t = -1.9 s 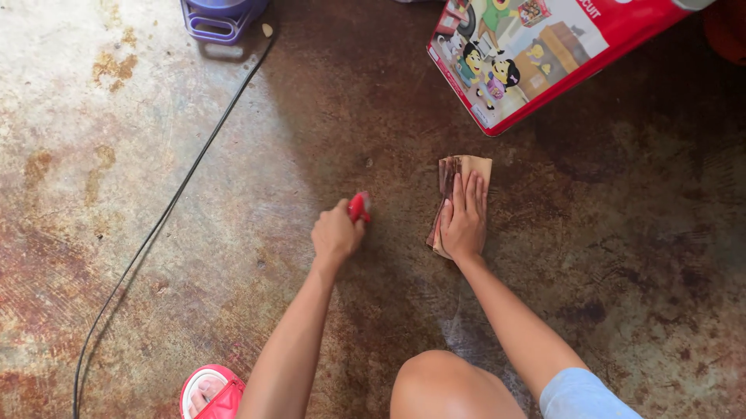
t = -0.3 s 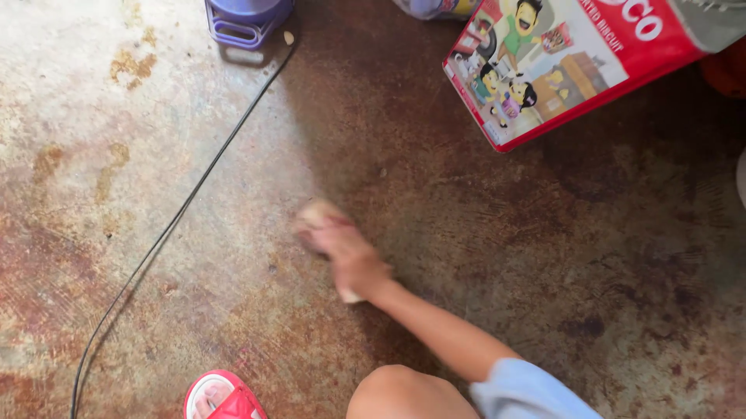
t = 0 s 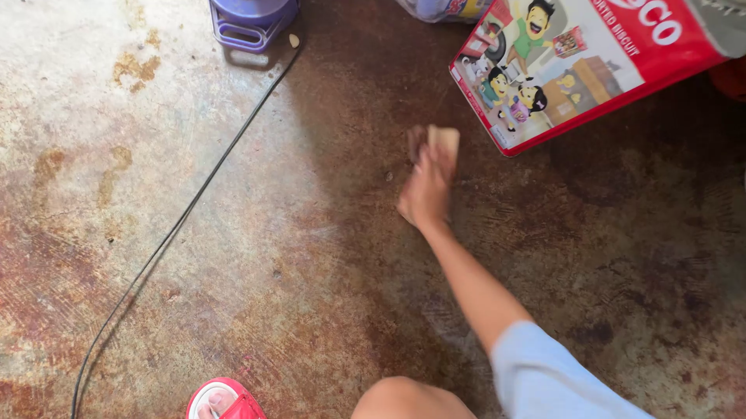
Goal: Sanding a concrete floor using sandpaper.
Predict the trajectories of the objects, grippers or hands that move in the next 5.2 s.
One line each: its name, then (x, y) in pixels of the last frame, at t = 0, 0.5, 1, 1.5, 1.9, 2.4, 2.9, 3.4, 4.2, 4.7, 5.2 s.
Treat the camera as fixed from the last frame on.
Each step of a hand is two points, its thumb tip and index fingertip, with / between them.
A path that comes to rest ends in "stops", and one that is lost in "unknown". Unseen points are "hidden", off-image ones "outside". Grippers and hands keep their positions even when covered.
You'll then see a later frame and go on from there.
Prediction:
folded tan sanding cloth: (430, 166) (394, 182) (334, 242) (358, 210) (476, 185) (444, 29) outside outside outside outside outside
red plastic packet: hidden hidden outside (162, 408) (142, 364) (306, 175) outside (300, 1) (246, 33) (243, 9) (187, 0)
right hand: (420, 162)/(421, 150) (394, 189)/(389, 169) (335, 240)/(318, 228) (342, 201)/(338, 183) (454, 189)/(456, 163) (423, 69)/(428, 42) (407, 20)/outside outside outside outside outside

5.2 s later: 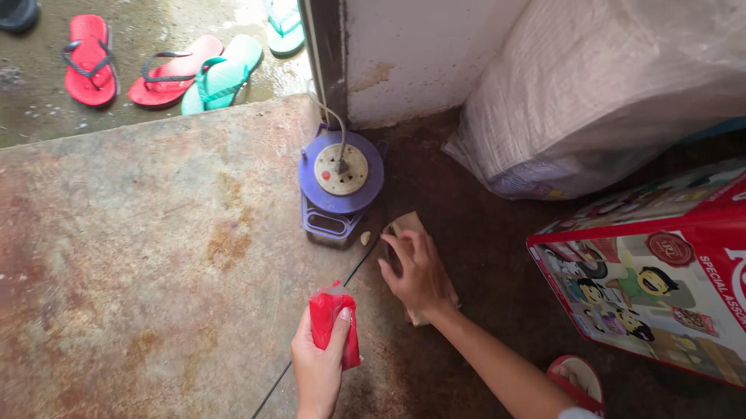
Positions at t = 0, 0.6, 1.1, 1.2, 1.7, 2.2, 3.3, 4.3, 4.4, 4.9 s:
folded tan sanding cloth: (417, 263) (373, 357) (373, 357) (373, 357) (413, 291) (449, 188) (453, 341) (471, 325) (463, 305) (445, 321)
red plastic packet: (333, 327) outside outside outside (291, 385) (312, 373) (420, 294) (366, 310) (358, 322) (341, 333)
long black power cord: (349, 278) (349, 278) (349, 278) (349, 278) (349, 278) (349, 278) (349, 278) (349, 278) (349, 278) (336, 304)
left hand: (346, 313)/(335, 293) (244, 405)/(241, 389) outside/(208, 410) outside/(221, 397) (299, 368)/(286, 345) (318, 357)/(304, 338) (427, 279)/(419, 282) (372, 301)/(362, 293) (365, 318)/(354, 307) (344, 336)/(340, 317)
right hand: (380, 264)/(386, 235) (310, 326)/(312, 316) (288, 318)/(285, 297) (363, 307)/(357, 289) (399, 290)/(397, 256) (430, 187)/(436, 158) (422, 341)/(415, 317) (460, 327)/(465, 302) (441, 302)/(447, 278) (440, 319)/(434, 294)

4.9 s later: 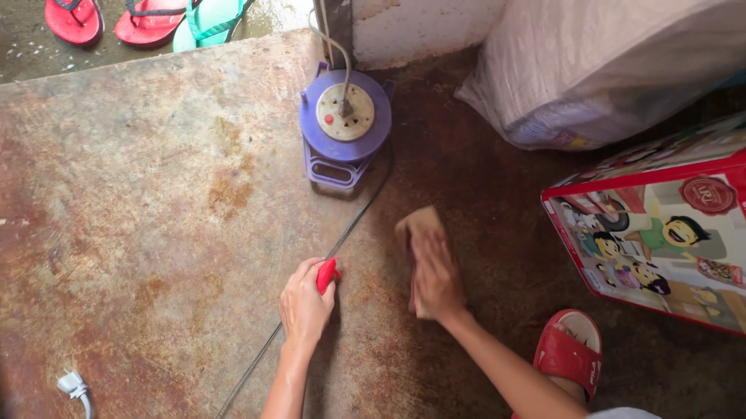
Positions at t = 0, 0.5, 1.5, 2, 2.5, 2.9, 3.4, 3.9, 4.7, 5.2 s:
folded tan sanding cloth: (425, 258) (407, 268) (320, 340) (321, 276) (400, 190) (502, 200) (460, 232) (424, 174) (542, 165) (508, 164)
red plastic packet: (325, 276) (319, 296) (276, 282) (283, 278) (296, 282) (300, 283) (313, 280) (311, 277) (321, 288) (322, 284)
long black power cord: (328, 258) (345, 259) (314, 280) (317, 275) (317, 280) (315, 281) (330, 281) (326, 280) (333, 288) (333, 280)
left hand: (328, 279)/(323, 261) (328, 286)/(327, 283) (270, 259)/(292, 256) (278, 259)/(296, 251) (294, 258)/(309, 262) (302, 263)/(312, 263) (317, 259)/(324, 260) (315, 258)/(322, 258) (327, 273)/(330, 267) (325, 268)/(329, 261)
right hand: (424, 261)/(418, 236) (409, 276)/(393, 252) (291, 325)/(280, 313) (304, 275)/(304, 267) (389, 202)/(385, 172) (494, 198)/(500, 174) (440, 240)/(429, 225) (416, 177)/(406, 157) (528, 162)/(550, 137) (482, 172)/(518, 144)

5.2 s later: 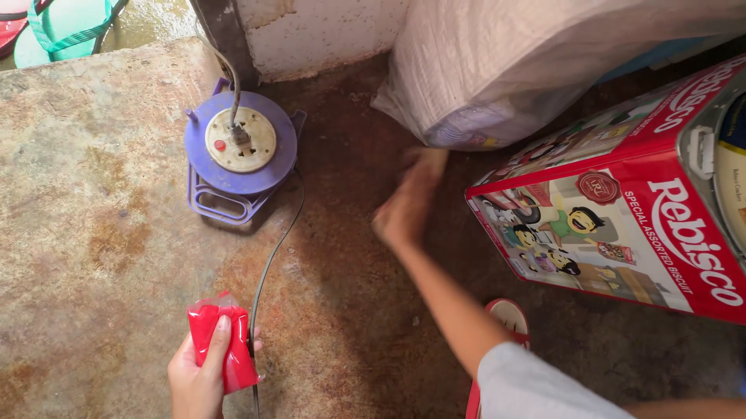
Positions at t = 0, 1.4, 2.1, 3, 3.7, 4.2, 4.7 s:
folded tan sanding cloth: (415, 190) (368, 312) (171, 343) outside outside outside outside
red plastic packet: (223, 343) (176, 395) outside outside outside outside outside
long black power cord: (252, 326) outside (344, 384) outside outside stops
left hand: (225, 324)/(232, 314) (169, 378)/(187, 362) outside outside outside outside outside
right hand: (396, 196)/(425, 167) (365, 314)/(367, 291) (173, 329)/(143, 305) outside outside outside outside

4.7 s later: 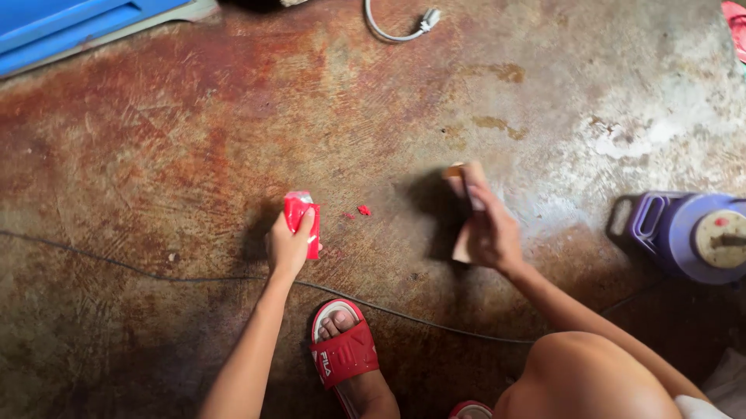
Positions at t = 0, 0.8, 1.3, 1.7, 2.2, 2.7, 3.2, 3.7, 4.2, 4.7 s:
folded tan sanding cloth: (470, 213) (345, 188) (388, 173) (393, 205) (371, 225) (367, 193) (593, 96) (464, 222) (478, 283) (630, 238)
red plastic packet: (302, 225) (217, 334) (229, 318) (253, 296) (260, 302) (273, 299) (273, 303) (322, 280) (427, 257) (486, 235)
left hand: (312, 213)/(309, 216) (221, 319)/(228, 318) (233, 304)/(239, 300) (261, 285)/(266, 284) (267, 289)/(271, 286) (282, 289)/(285, 283) (285, 292)/(285, 286) (334, 274)/(334, 271) (443, 259)/(435, 255) (486, 241)/(476, 237)
right hand: (479, 215)/(475, 191) (335, 207)/(323, 167) (375, 186)/(364, 151) (394, 230)/(373, 192) (380, 263)/(363, 212) (378, 204)/(355, 175) (617, 67)/(621, 52) (453, 250)/(444, 189) (477, 282)/(464, 259) (608, 242)/(617, 213)

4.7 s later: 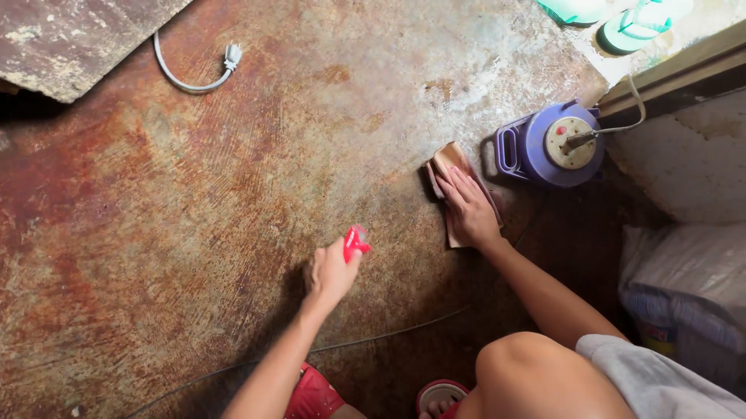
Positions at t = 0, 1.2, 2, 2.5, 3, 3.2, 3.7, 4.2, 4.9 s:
folded tan sanding cloth: (459, 193) (330, 250) (311, 176) (400, 129) (357, 218) (340, 173) (315, 291) (279, 237) (386, 152)
red plastic packet: (356, 243) (195, 381) (211, 370) (205, 388) (207, 404) (205, 409) (215, 390) (213, 400) (194, 412)
left hand: (356, 250)/(350, 249) (205, 367)/(210, 360) (224, 358)/(227, 353) (217, 378)/(218, 370) (220, 392)/(221, 385) (216, 397)/(219, 391) (224, 380)/(230, 374) (225, 390)/(230, 386) (205, 401)/(209, 389)
right hand: (448, 204)/(440, 178) (332, 259)/(305, 243) (297, 216)/(292, 161) (391, 132)/(389, 100) (360, 222)/(339, 210) (335, 182)/(318, 157) (306, 296)/(300, 285) (278, 249)/(252, 231) (369, 156)/(366, 128)

